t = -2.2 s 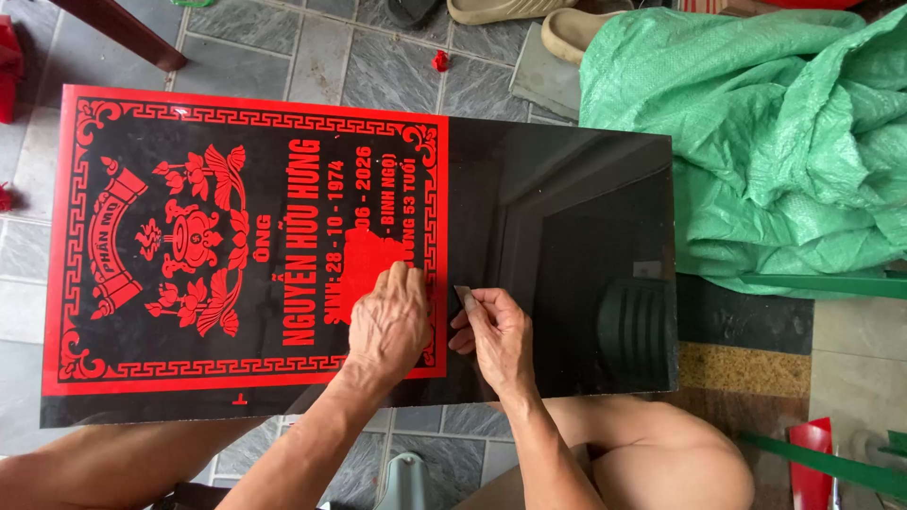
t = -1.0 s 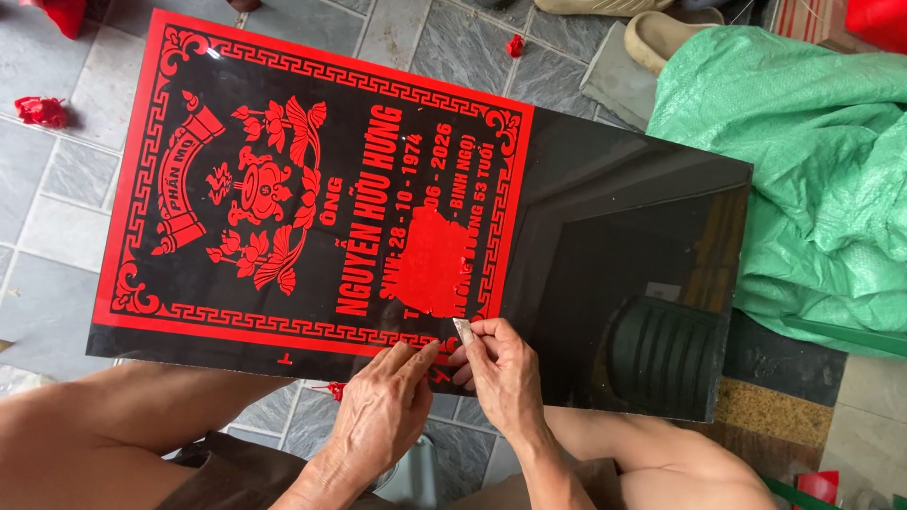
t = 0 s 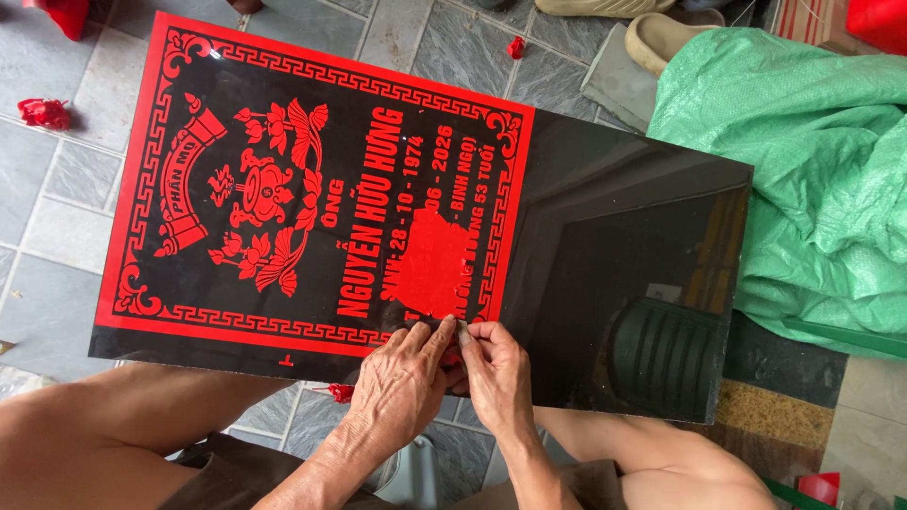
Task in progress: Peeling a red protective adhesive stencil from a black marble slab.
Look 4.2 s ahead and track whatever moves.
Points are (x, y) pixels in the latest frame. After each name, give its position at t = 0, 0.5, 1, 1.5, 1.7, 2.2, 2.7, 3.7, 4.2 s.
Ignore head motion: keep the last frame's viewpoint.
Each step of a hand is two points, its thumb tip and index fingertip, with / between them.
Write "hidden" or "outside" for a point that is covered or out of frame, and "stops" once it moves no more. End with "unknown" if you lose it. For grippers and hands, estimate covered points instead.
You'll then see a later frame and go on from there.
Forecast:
small metal razor blade: (462, 327) (460, 326) (470, 320) (458, 325) (456, 326) (458, 323) (460, 324) (449, 333) (437, 326)
left hand: (439, 368)/(445, 315) (434, 351)/(445, 313) (413, 351)/(420, 306) (419, 365)/(425, 323) (425, 365)/(433, 310) (438, 370)/(441, 312) (431, 356)/(443, 311) (401, 362)/(404, 341) (403, 374)/(415, 318)
right hand: (463, 331)/(457, 335) (468, 329)/(453, 331) (477, 326)/(468, 329) (460, 326)/(455, 335) (459, 326)/(452, 333) (462, 329)/(453, 333) (467, 327)/(452, 332) (451, 341)/(450, 341) (440, 334)/(439, 336)

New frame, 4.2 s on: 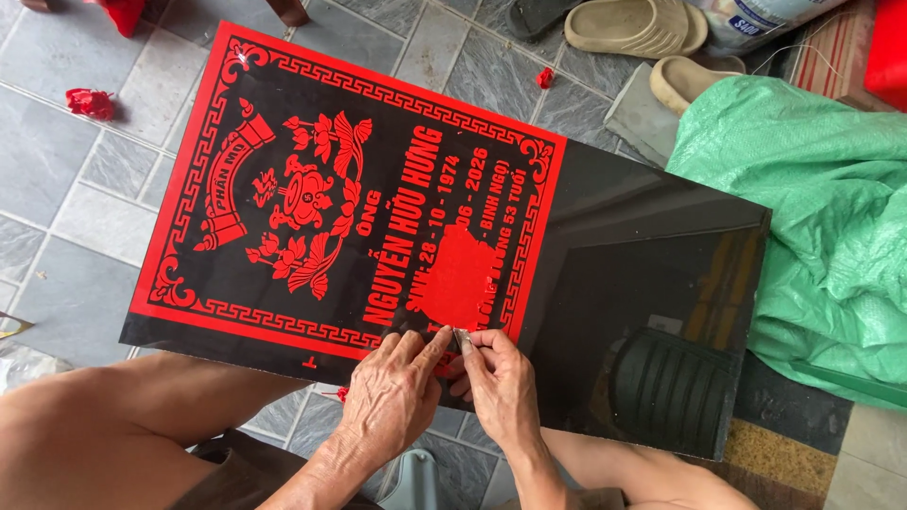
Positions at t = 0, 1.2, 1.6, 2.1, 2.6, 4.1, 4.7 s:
left hand: (427, 380)/(442, 326) (406, 378)/(415, 331) (438, 367)/(440, 317) (442, 366)/(442, 315) (446, 362)/(442, 312) (442, 345)/(446, 333) (440, 349)/(452, 318)

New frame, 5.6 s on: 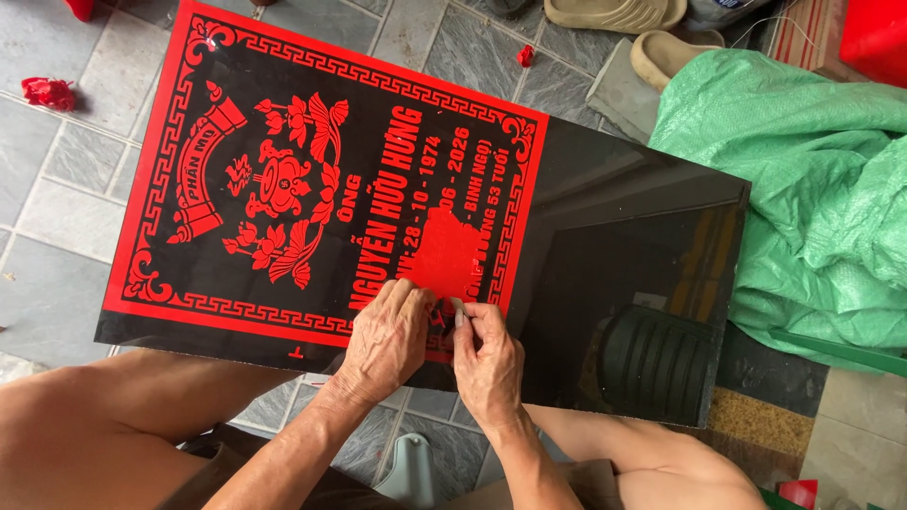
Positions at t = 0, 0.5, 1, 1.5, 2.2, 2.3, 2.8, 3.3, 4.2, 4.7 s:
small metal razor blade: (458, 305) (462, 308) (451, 301) (451, 299) (450, 302) (451, 302) (451, 301) (448, 288) stops
left hand: (423, 311)/(426, 298) (425, 325)/(435, 304) (427, 329)/(435, 305) (426, 326)/(434, 304) (424, 281)/(430, 274) (423, 280)/(427, 277) (422, 304)/(421, 302) (428, 312)/(426, 302) (426, 312)/(426, 300) (416, 312)/(415, 303)
right hand: (459, 317)/(462, 312) (463, 321)/(465, 317) (455, 306)/(455, 311) (455, 304)/(451, 309) (454, 306)/(452, 306) (453, 305)/(453, 309) (456, 307)/(452, 307) (458, 295)/(455, 289) (457, 296)/(454, 286) (458, 300)/(456, 294)

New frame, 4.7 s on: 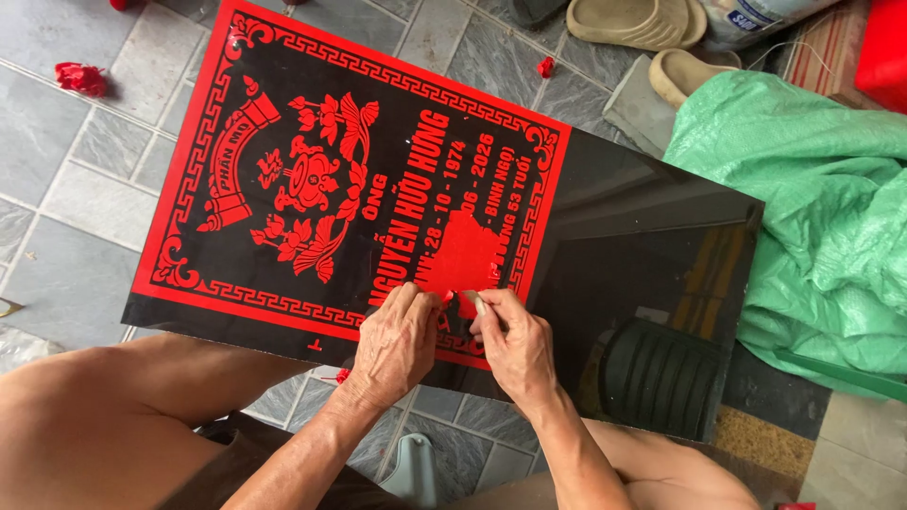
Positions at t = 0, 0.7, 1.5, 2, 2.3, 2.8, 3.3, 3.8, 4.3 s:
small metal razor blade: (472, 297) (482, 303) (454, 305) (449, 300) (446, 304) (446, 296) (454, 272) (430, 305) (436, 301)
peeled red vinyl scrap: (449, 296) (419, 311) (417, 286) (418, 214) (411, 314) (433, 331) (427, 276) (401, 336) (422, 325)
left hand: (437, 313)/(437, 305) (409, 309)/(410, 300) (403, 283)/(407, 277) (421, 218)/(421, 212) (406, 324)/(414, 301) (423, 336)/(430, 284) (397, 287)/(423, 256) (384, 339)/(394, 302) (411, 332)/(413, 285)
right hand: (479, 304)/(478, 298) (489, 311)/(482, 310) (458, 312)/(456, 310) (452, 305)/(451, 310) (449, 309)/(445, 312) (457, 297)/(445, 302) (474, 277)/(462, 276) (431, 307)/(431, 313) (438, 300)/(432, 303)

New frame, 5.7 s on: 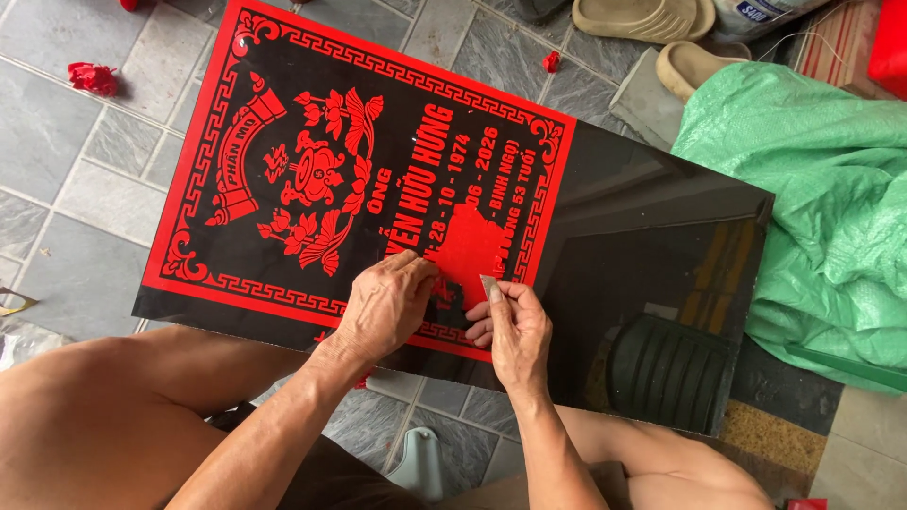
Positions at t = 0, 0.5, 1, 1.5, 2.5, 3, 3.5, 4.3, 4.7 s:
small metal razor blade: (488, 283) (486, 283) (488, 280) (487, 282) (459, 255) stops
peeled red vinyl scrap: (437, 278) (433, 269) (430, 265) (437, 266) (438, 265) (434, 264) (434, 265) (426, 244) (422, 238)
left hand: (429, 280)/(431, 273) (421, 265)/(424, 260) (419, 261)/(422, 258) (420, 274)/(425, 266) (430, 285)/(435, 271) (423, 267)/(427, 259) (424, 264)/(424, 258) (416, 239)/(417, 240) (417, 232)/(416, 238)
right hand: (491, 288)/(484, 291) (490, 289)/(483, 291) (491, 287)/(484, 288) (493, 287)/(484, 289) (460, 252)/(459, 264) stops

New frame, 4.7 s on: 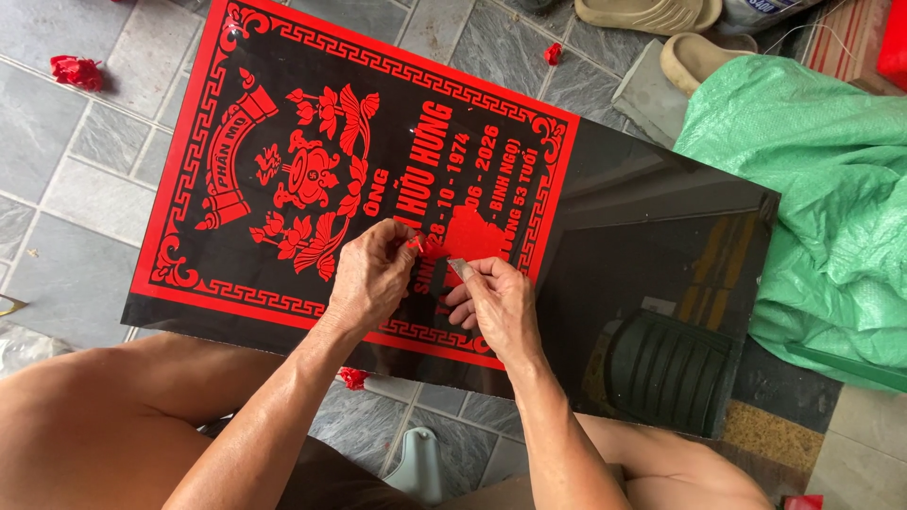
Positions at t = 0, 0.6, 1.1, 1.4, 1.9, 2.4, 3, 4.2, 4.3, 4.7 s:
small metal razor blade: (456, 265) (457, 259) (455, 260) (455, 260) (455, 261) (467, 273) (470, 290) (515, 327) (509, 324) (497, 330)
peeled red vinyl scrap: (421, 245) (419, 245) (415, 245) (417, 243) (441, 238) (451, 202) (464, 153) hidden hidden hidden
left hand: (416, 240)/(414, 245) (414, 243)/(414, 246) (413, 241)/(412, 244) (413, 242)/(412, 245) (432, 224)/(432, 222) (459, 225)/(468, 213) (456, 155)/(458, 151) (447, 376)/(447, 367) (454, 373)/(456, 360) (454, 363)/(454, 353)
right hand: (463, 263)/(457, 272) (464, 257)/(457, 266) (465, 258)/(456, 267) (464, 258)/(455, 266) (464, 255)/(455, 268) (479, 276)/(468, 278) (478, 297)/(469, 300) (520, 332)/(512, 335) (514, 328)/(505, 333) (501, 333)/(494, 340)

